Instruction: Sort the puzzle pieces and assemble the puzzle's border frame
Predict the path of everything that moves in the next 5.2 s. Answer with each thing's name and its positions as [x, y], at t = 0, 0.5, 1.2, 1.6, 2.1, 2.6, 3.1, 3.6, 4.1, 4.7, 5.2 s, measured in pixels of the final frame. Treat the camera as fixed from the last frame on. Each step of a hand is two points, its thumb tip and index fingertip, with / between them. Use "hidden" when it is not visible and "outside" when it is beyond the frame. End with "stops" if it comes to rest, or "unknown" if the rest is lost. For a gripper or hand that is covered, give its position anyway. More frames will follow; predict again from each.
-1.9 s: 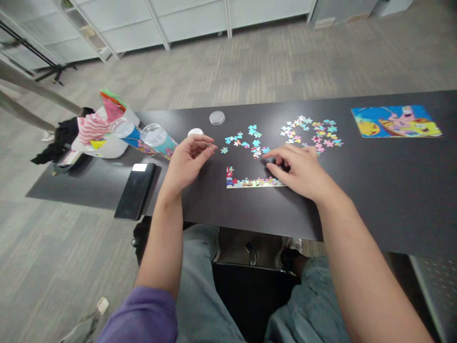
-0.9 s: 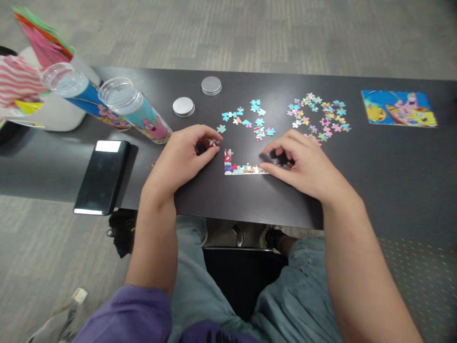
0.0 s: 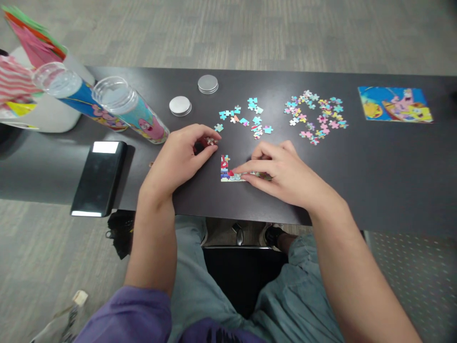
assembled puzzle border section: [241, 176] [251, 175] stops
orange and white puzzle piece: [211, 142] [211, 141] [214, 139] [210, 137] [212, 137] [215, 136] [216, 136] stops
red and turquoise edge piece: [257, 129] [257, 129] [257, 129] [257, 129] [257, 129] [257, 129] [257, 129] [257, 129] [257, 129] [243, 137] [244, 140]
left hand: [214, 146]/[221, 141] [214, 147]/[221, 141] [217, 146]/[222, 136] [212, 142]/[219, 135] [208, 141]/[215, 138] [204, 140]/[207, 141] [208, 141]/[215, 137] [213, 143]/[222, 139] [212, 142]/[221, 133] [213, 144]/[220, 136] [209, 147]/[218, 138]
right hand: [241, 175]/[232, 174] [283, 169]/[285, 167] [281, 148]/[281, 153] [280, 144]/[281, 149] [290, 138]/[288, 135] [285, 139]/[284, 138] [281, 139]/[279, 142] [276, 142]/[265, 136] [266, 142]/[259, 134] [242, 138]/[245, 139] [241, 145]/[247, 141]

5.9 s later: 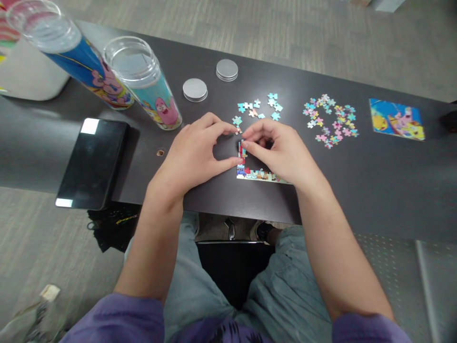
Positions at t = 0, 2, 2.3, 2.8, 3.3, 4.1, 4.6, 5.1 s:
turquoise corner puzzle piece: hidden hidden hidden hidden [290, 107] [290, 107] [293, 119] [289, 120]
left hand: [236, 161]/[237, 135] [231, 146]/[236, 133] stops
right hand: [242, 144]/[241, 141] [285, 125]/[276, 117] [282, 123]/[276, 116] [279, 106]/[267, 108] [286, 108]/[275, 104] [291, 105]/[283, 104] [290, 118]/[292, 119] [284, 127]/[289, 123]

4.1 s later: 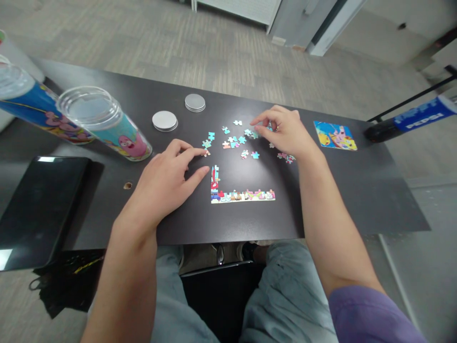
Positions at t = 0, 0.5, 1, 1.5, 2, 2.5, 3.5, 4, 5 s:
turquoise corner puzzle piece: [253, 135] [255, 142] [252, 144] [253, 144] [251, 144] [232, 148] [213, 160] stops
left hand: [204, 166]/[205, 155] [203, 166]/[204, 155] [203, 167]/[205, 154] [210, 175]/[212, 165] [210, 175]/[211, 163] [210, 176]/[210, 162] [209, 177]/[207, 166] [209, 177]/[211, 163] [209, 177]/[209, 162]
right hand: [255, 129]/[248, 128] [256, 139]/[258, 140] [251, 147]/[255, 144] [255, 148]/[257, 144] [248, 150]/[253, 145] [227, 155]/[234, 145] [206, 165]/[210, 159] [256, 127]/[259, 126] [234, 141]/[234, 141]

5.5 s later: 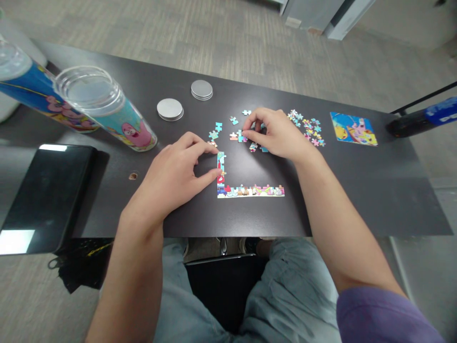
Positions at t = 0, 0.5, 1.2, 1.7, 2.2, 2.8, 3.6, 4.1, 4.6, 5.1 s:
light blue and white edge piece: [241, 133] [238, 133] [225, 158] stops
bright blue edge piece: [258, 124] [258, 124] [258, 124] [258, 124] [258, 124] [260, 128] [232, 155] stops
right hand: [243, 134]/[245, 133] [232, 136]/[238, 134] [222, 156]/[229, 154] [223, 157]/[231, 155] [247, 121]/[257, 123] [256, 134]/[261, 128] [229, 158]/[237, 155] [228, 145]/[239, 143] [247, 124]/[261, 123] [231, 140]/[234, 135]

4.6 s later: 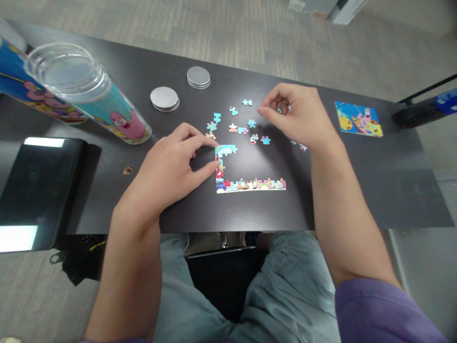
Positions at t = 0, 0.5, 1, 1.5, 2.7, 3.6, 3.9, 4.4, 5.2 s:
orange and white puzzle piece: [211, 135] [211, 135] [210, 139] [208, 143] [200, 142] stops
teal patterned edge piece: [233, 111] [233, 111] [233, 111] [233, 111] [233, 111] [231, 122] [231, 131] [237, 130] [239, 151]
left hand: [213, 162]/[215, 149] [212, 155]/[216, 143] [207, 149]/[211, 147] [206, 148]/[209, 141] [200, 147]/[209, 146] [197, 145]/[209, 139] stops
right hand: [247, 114]/[262, 113] [230, 132]/[234, 127] [246, 124]/[246, 120] [245, 130]/[251, 124] [252, 117]/[245, 106] [232, 127]/[228, 120] [235, 126]/[227, 129] [237, 136]/[237, 131] [234, 149]/[239, 149]

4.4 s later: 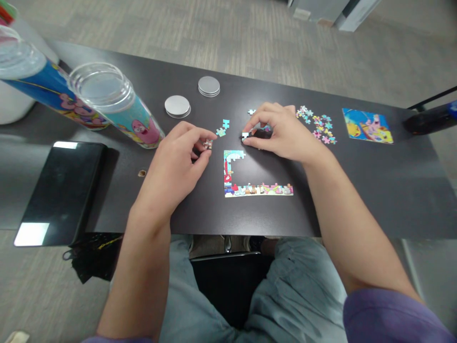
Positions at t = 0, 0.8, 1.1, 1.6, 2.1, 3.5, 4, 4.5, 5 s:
teal patterned edge piece: [245, 136] [247, 156] stops
left hand: [205, 150]/[217, 143] [206, 152]/[217, 145] [206, 152]/[217, 145] [207, 152]/[218, 145] [206, 151]/[218, 144] [208, 150]/[216, 143] [206, 148]/[216, 137] [213, 151]/[223, 147] [221, 158]/[230, 154]
right hand: [245, 141]/[244, 137] [242, 155]/[247, 154] [242, 153]/[248, 152] [241, 156]/[249, 154] [242, 154]/[248, 153] [266, 125]/[269, 128] [270, 118]/[266, 118] [265, 121]/[258, 118] [267, 124]/[266, 123]

